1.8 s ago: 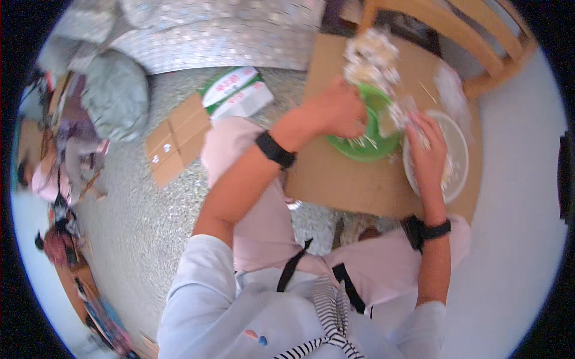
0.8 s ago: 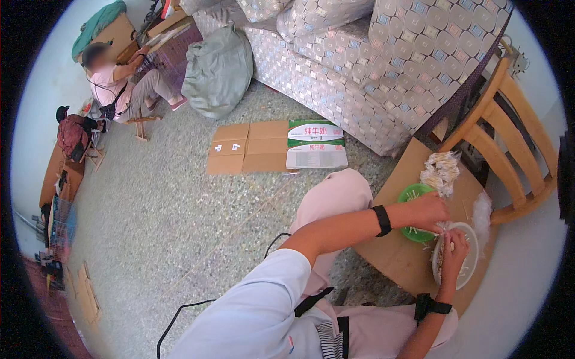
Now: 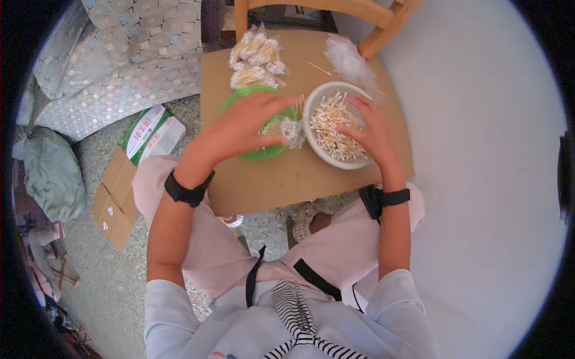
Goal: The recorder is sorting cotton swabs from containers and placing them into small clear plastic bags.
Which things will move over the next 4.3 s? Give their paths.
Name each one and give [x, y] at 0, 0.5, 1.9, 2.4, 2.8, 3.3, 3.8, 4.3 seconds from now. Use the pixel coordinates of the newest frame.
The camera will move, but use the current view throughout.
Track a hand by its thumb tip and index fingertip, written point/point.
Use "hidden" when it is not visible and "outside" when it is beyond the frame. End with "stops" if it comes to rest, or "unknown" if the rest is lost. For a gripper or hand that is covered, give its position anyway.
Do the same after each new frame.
small clear plastic bag of cotton swabs: [284, 132] [284, 132] [284, 132] [284, 132] [284, 132] [284, 132] [284, 132] [295, 111]
single cotton swab: hidden hidden [348, 102] [310, 110] [330, 96] [329, 113] hidden hidden
left hand: [286, 146]/[299, 102] [301, 120]/[305, 100] [326, 122]/[325, 114] [314, 100]/[314, 92] [306, 98]/[315, 85] [290, 133]/[304, 104] [292, 119]/[295, 103] [291, 94]/[296, 77]
right hand: [339, 129]/[349, 102] [331, 130]/[343, 99] [339, 109]/[340, 93] [310, 120]/[306, 116] [341, 101]/[337, 94] [339, 113]/[343, 104] [303, 120]/[303, 114] [318, 105]/[307, 93]

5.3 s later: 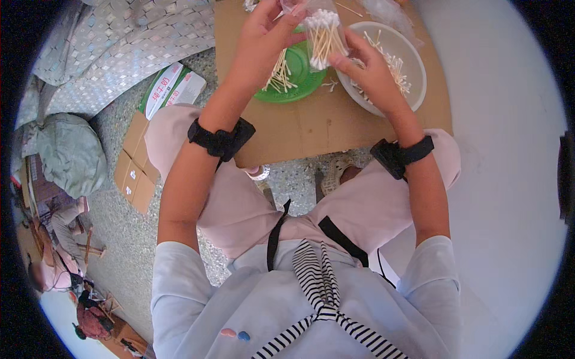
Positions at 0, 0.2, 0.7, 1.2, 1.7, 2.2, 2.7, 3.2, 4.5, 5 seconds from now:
small clear plastic bag of cotton swabs: [323, 38] [326, 33] [328, 23] [323, 30] [294, 61] [313, 59] [313, 59] [313, 59] hidden hidden
handful of cotton swabs: hidden hidden hidden hidden [369, 64] [361, 56] [387, 40] [412, 36] hidden hidden
left hand: [310, 15]/[308, 1] [313, 19]/outside [316, 22]/outside [332, 52]/[338, 14] [304, 65]/[307, 39] [325, 83]/[329, 30] [327, 70]/[330, 38] [329, 64]/[331, 44] [291, 56]/[302, 28] [301, 41]/[314, 21]
right hand: [335, 52]/[334, 29] [321, 62]/[324, 42] [339, 36]/[336, 21] [344, 38]/[333, 33] [371, 38]/[386, 19] [353, 77]/[364, 38] [371, 54]/[392, 36] [389, 41]/[409, 33] [316, 65]/[328, 25] [335, 43]/[341, 13]

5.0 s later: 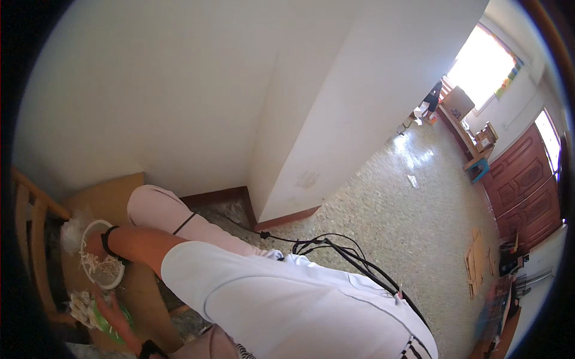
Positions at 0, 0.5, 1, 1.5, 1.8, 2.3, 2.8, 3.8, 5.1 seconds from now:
left hand: [108, 295]/[93, 284] [110, 290]/[98, 278] [109, 284]/[98, 271] [114, 300]/[102, 288] [114, 294]/[103, 283] [112, 292]/[100, 281] [120, 297]/[105, 284] [103, 264]/[103, 263] [105, 257]/[102, 261]
right hand: [106, 269]/[87, 260] [119, 267]/[101, 256] [116, 252]/[98, 236] [115, 269]/[99, 256] [116, 266]/[100, 257] [110, 257]/[102, 252] [112, 259]/[110, 255] [89, 253]/[87, 249] [86, 264]/[91, 259]

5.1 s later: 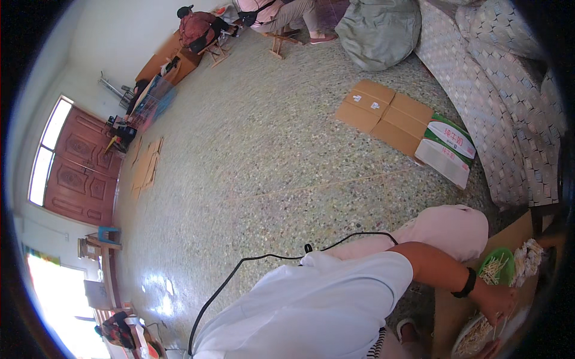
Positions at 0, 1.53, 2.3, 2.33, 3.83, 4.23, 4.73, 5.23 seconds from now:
small clear plastic bag of cotton swabs: hidden hidden hidden hidden hidden [477, 307] [475, 308] [484, 321]
single cotton swab: hidden hidden hidden hidden [480, 328] [477, 316] [480, 315] hidden
left hand: [487, 329]/[493, 321] [481, 326]/[485, 320] [476, 321]/[492, 311] [471, 321]/[490, 313] [468, 323]/[491, 317] [480, 313]/[497, 306] [483, 310]/[495, 306] [478, 331]/[495, 319]
right hand: [499, 343]/[496, 339] [484, 343]/[486, 338] [486, 332]/[486, 327] [486, 334]/[486, 330] [477, 334]/[480, 331] [474, 325]/[478, 320] [475, 320]/[480, 316] [473, 335]/[476, 331]

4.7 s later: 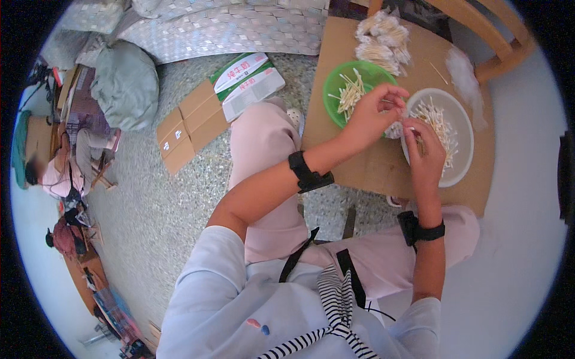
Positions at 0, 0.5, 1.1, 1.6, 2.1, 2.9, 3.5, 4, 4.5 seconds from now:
small clear plastic bag of cotton swabs: [394, 127] [424, 117] [423, 136] [424, 137] [417, 141] [422, 163] [425, 148] [422, 126] [420, 125]
left hand: [403, 117]/[407, 99] [425, 133]/[426, 103] [410, 155]/[424, 129] [409, 155]/[422, 128] [405, 158]/[416, 135] [424, 168]/[430, 157] [421, 156]/[426, 143] [414, 150]/[424, 109] [415, 142]/[421, 106]
right hand: [408, 133]/[407, 125] [437, 135]/[435, 129] [428, 137]/[433, 115] [446, 132]/[435, 121] [421, 141]/[423, 122] [417, 153]/[424, 117] [436, 156]/[436, 120] [428, 151]/[444, 123] [441, 145]/[451, 127]

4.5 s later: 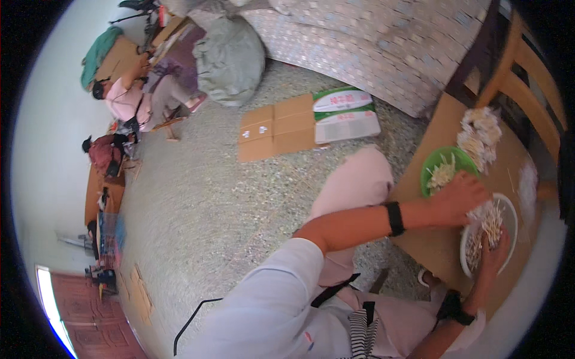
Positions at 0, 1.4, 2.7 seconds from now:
left hand: [468, 228]/[485, 197] [463, 231]/[480, 218] [469, 196]/[470, 189]
right hand: [485, 237]/[500, 224] [480, 238]/[485, 226] unknown

